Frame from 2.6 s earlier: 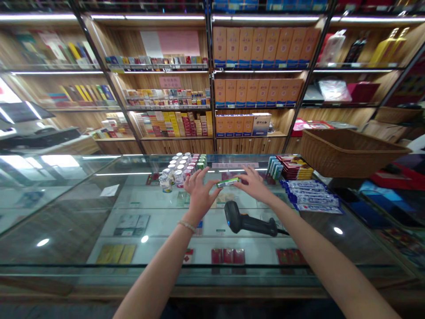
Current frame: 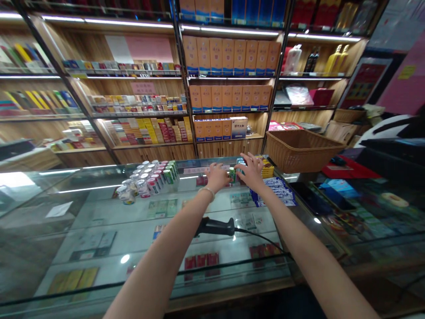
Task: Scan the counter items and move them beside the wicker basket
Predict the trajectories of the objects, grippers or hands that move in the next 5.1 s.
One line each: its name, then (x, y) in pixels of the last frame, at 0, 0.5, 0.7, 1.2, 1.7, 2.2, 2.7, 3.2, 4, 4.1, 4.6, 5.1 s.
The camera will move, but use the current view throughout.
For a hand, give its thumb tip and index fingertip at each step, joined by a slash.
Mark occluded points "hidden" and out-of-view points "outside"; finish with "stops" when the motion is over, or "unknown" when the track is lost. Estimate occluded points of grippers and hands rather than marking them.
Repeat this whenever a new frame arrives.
green gum pack: (232, 175) (231, 177) (231, 177) (232, 177) (231, 176) (232, 170) (232, 167) (232, 166) (232, 170) stops
left hand: (231, 180)/(229, 179) (231, 181)/(228, 179) (231, 182)/(227, 178) (228, 175)/(228, 170) (228, 172)/(228, 170) (229, 167)/(230, 166) (230, 164)/(230, 162) (230, 163)/(230, 161) (228, 170)/(226, 156) (226, 170)/(224, 156) (206, 168)/(204, 154) (187, 184)/(185, 171)
right hand: (238, 172)/(235, 169) (236, 173)/(233, 171) (236, 174)/(233, 170) (237, 176)/(236, 170) (236, 177)/(235, 170) (236, 177)/(235, 169) (236, 177)/(235, 169) (236, 176)/(236, 169) (236, 175)/(236, 162) (235, 174)/(236, 162) (220, 172)/(221, 159) (215, 181)/(217, 167)

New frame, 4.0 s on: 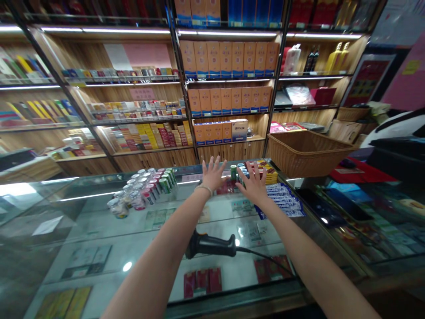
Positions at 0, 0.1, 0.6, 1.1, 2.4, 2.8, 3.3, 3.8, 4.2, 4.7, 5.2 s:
green gum pack: (164, 185) (164, 185) (164, 185) (164, 185) (164, 185) (164, 185) (164, 185) (164, 185) (166, 187) (167, 188) (172, 192)
left hand: (229, 177)/(226, 161) (227, 177)/(224, 162) (205, 177)/(202, 161) (184, 195)/(182, 181) (165, 204)/(161, 191) (163, 205)/(156, 191) (159, 207)/(152, 192) (159, 207)/(152, 193) (159, 207)/(152, 193) (161, 207)/(153, 193) (168, 205)/(160, 193)
right hand: (237, 183)/(237, 169) (237, 182)/(237, 168) (221, 181)/(221, 166) (214, 191)/(217, 175) (202, 204)/(200, 192) (186, 199)/(183, 189) (168, 194)/(165, 183) (164, 190)/(165, 184) (164, 189)/(168, 184) (165, 191)/(169, 183) (172, 186)/(179, 186)

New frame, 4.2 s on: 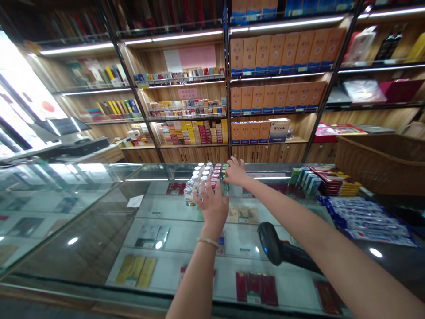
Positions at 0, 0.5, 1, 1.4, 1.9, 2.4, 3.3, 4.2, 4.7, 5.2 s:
black barcode scanner: (284, 251) (284, 251) (284, 251) (284, 251) (284, 251) (284, 251) (284, 251) (291, 210) (286, 222) (284, 229)
green gum pack: (225, 177) (226, 178) (236, 183) (247, 186) (260, 193) (263, 196) (260, 196) (256, 193) stops
left hand: (225, 195)/(219, 181) (226, 195)/(220, 181) (233, 195)/(225, 182) (244, 195)/(237, 186) (254, 199)/(249, 192) (259, 202)/(254, 196) (253, 201)/(251, 197) (247, 199)/(246, 195) stops
right hand: (224, 179)/(226, 175) (225, 181)/(227, 174) (236, 176)/(240, 178) (253, 178)/(257, 183) (268, 189)/(271, 187) (274, 198)/(271, 193) (271, 224)/(270, 194) (294, 224)/(289, 212) (290, 237)/(283, 219) (290, 246)/(285, 230)

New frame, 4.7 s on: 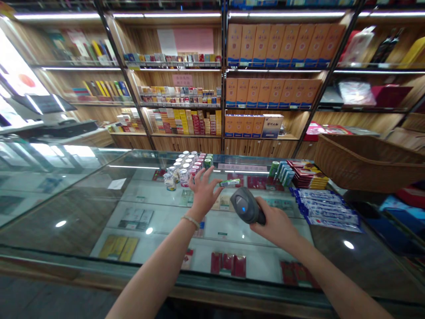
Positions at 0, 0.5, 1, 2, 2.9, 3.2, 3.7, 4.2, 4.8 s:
black barcode scanner: (251, 209) (248, 216) (251, 208) (254, 224) stops
green gum pack: (229, 183) (230, 183) (229, 183) (230, 182) (239, 183) (238, 187) (241, 185) (261, 170) (277, 171)
left hand: (222, 187)/(221, 183) (222, 187)/(220, 183) (221, 187)/(220, 183) (222, 186)/(221, 182) (232, 191)/(229, 182) (231, 189)/(232, 182) (236, 187)/(235, 184) (255, 170)/(254, 168) (274, 170)/(272, 168)
right hand: (254, 222)/(251, 207) (253, 230)/(251, 216) (254, 221)/(253, 212) (246, 213)/(250, 197) (247, 184)/(247, 179) (244, 190)/(241, 182) (248, 185)/(240, 177) (269, 165)/(265, 163) (283, 165)/(278, 163)

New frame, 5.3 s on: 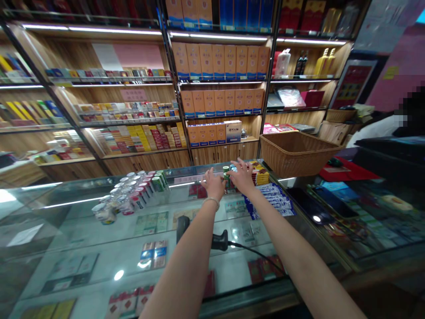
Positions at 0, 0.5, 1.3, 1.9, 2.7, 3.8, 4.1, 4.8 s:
left hand: (225, 180)/(223, 180) (224, 186)/(223, 182) (224, 182)/(223, 179) (223, 183)/(222, 180) (223, 190)/(218, 172) (180, 192)/(178, 175) (175, 201)/(175, 186) (163, 206)/(163, 192)
right hand: (231, 177)/(227, 174) (231, 177)/(227, 174) (229, 178)/(227, 171) (228, 179)/(227, 170) (228, 180)/(228, 166) (202, 194)/(202, 177) (199, 201)/(200, 183) (202, 209)/(201, 194)

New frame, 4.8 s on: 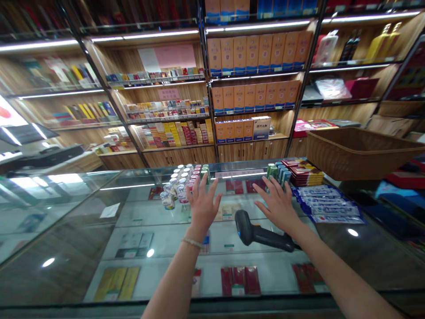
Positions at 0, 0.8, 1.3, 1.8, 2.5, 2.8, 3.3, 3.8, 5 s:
green gum pack: (205, 174) (205, 174) (205, 174) (205, 174) (207, 178) (217, 181) (229, 184) (238, 189) (245, 194)
left hand: (219, 194)/(218, 181) (210, 192)/(206, 182) (204, 193)/(197, 181) (204, 194)/(199, 182) (205, 194)/(199, 183) (213, 194)/(205, 183) (230, 197)/(219, 188) (235, 198)/(228, 193) (237, 201)/(233, 190)
right hand: (256, 201)/(254, 186) (230, 188)/(227, 176) (211, 185)/(207, 172) (209, 180)/(206, 173) (209, 178)/(208, 176) (218, 177)/(217, 175) (234, 179)/(234, 177) (247, 184)/(247, 182) (255, 195)/(252, 190)

